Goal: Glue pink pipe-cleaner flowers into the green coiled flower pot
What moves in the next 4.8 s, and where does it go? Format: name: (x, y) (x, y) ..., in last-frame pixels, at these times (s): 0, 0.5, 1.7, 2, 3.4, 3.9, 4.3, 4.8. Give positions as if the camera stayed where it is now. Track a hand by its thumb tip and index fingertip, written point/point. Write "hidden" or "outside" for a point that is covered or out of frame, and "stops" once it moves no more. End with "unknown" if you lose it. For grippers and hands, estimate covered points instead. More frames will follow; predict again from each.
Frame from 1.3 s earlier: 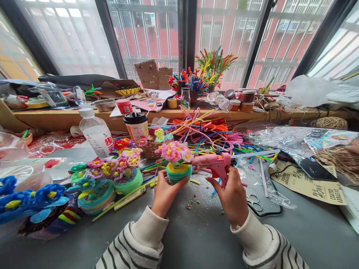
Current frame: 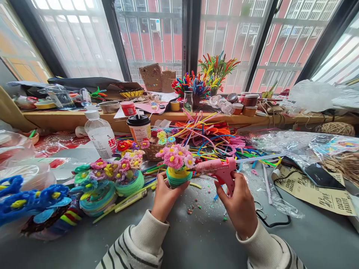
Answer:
green and yellow coiled pot with pink pipe-cleaner flowers: (177, 167) (178, 166) (177, 166) (177, 167) (174, 164) (171, 163) (172, 164) (174, 165)
pink hot glue gun: (221, 170) (221, 169) (220, 170) (219, 170) (238, 165) (228, 175) (232, 179) (232, 179)
left hand: (188, 180)/(171, 173) (188, 180)/(171, 173) (187, 180)/(171, 172) (187, 180)/(170, 173) (185, 180)/(175, 167) (181, 176)/(169, 168) (181, 176)/(169, 170) (183, 178)/(171, 171)
right hand: (217, 182)/(227, 174) (219, 182)/(226, 174) (220, 183)/(225, 175) (220, 183)/(226, 174) (234, 174)/(244, 170) (228, 182)/(234, 176) (201, 201)/(198, 200) (198, 198)/(196, 200)

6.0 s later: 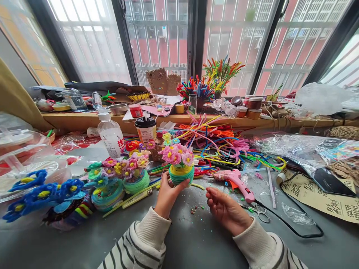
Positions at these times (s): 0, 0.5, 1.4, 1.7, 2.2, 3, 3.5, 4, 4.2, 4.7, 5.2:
green and yellow coiled pot with pink pipe-cleaner flowers: (180, 165) (181, 166) (189, 169) stops
left hand: (188, 178)/(176, 171) (189, 179)/(177, 171) (196, 187)/(183, 174) stops
right hand: (211, 190)/(207, 189) (211, 191)/(211, 189) (200, 178)/(199, 175) (199, 179)/(198, 176) (198, 180)/(197, 175) (209, 189)/(203, 181) (206, 195)/(199, 176) (206, 193)/(198, 175) (206, 193)/(198, 176) (206, 193)/(197, 177) (210, 190)/(204, 180)

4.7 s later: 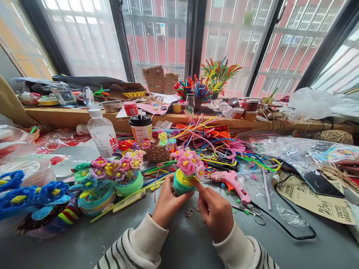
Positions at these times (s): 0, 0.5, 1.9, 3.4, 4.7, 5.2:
green and yellow coiled pot with pink pipe-cleaner flowers: (186, 172) (185, 171) (181, 179) stops
pink hot glue gun: (231, 182) (231, 182) (231, 182) (231, 179) (241, 171) (240, 172)
left hand: (194, 191)/(181, 176) (192, 189)/(180, 176) (188, 200)/(179, 177) (187, 196)/(176, 172) (181, 187)/(169, 168) (182, 181)/(174, 165)
right hand: (203, 197)/(194, 180) (208, 193)/(201, 182) (197, 199)/(192, 192) (230, 182)/(236, 181) (236, 177)/(243, 174) (235, 177)/(243, 174)

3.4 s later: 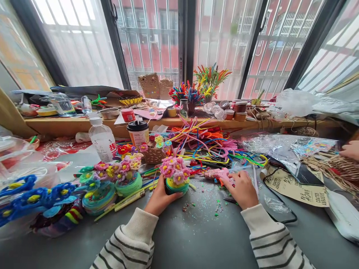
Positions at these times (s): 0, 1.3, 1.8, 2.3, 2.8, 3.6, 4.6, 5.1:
green and yellow coiled pot with pink pipe-cleaner flowers: (176, 176) (176, 178) (176, 178) (176, 178) (176, 177) (181, 177) (186, 172) (186, 172)
pink hot glue gun: (222, 176) (230, 167) (228, 168) (228, 168) (229, 168) (229, 175) (222, 175) (219, 176)
left hand: (182, 192)/(171, 171) (176, 184)/(165, 168) (177, 179)/(170, 165) (177, 178)/(170, 165) (174, 181)/(169, 165) (188, 191)/(169, 167) (196, 185)/(173, 165) (197, 184)/(173, 166)
right hand: (222, 178)/(227, 177) (225, 172)/(233, 169) (224, 173)/(233, 170) (224, 172)/(232, 170) (224, 174)/(233, 171) (225, 183)/(235, 177) (218, 183)/(229, 178) (219, 183)/(226, 177)

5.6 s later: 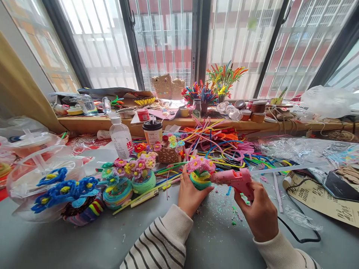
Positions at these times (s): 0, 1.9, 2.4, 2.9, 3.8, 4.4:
green and yellow coiled pot with pink pipe-cleaner flowers: (200, 173) (197, 172) (180, 167) (180, 168) (185, 170) (185, 171)
pink hot glue gun: (237, 180) (250, 176) (240, 181) (245, 184) stops
left hand: (212, 188)/(186, 166) (206, 183)/(187, 168) (190, 178)/(173, 170) (190, 178)/(172, 170) (194, 181)/(174, 167) (194, 182)/(173, 166)
right hand: (238, 189)/(244, 183) (243, 184)/(257, 179) (240, 185)/(245, 185) (213, 189)/(209, 186) (198, 213)/(196, 213) (211, 201)/(207, 202)

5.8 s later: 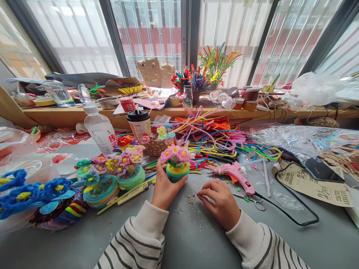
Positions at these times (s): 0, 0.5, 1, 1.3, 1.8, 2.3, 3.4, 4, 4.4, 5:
green and yellow coiled pot with pink pipe-cleaner flowers: (177, 164) (182, 165) stops
right hand: (200, 195)/(198, 195) (202, 184)/(199, 183) (196, 181)/(191, 176) (191, 180)/(186, 175) (191, 180)/(187, 175) (191, 181)/(187, 175) (191, 184)/(185, 174) (191, 185)/(184, 174) (192, 185)/(187, 170) (192, 189)/(184, 176)

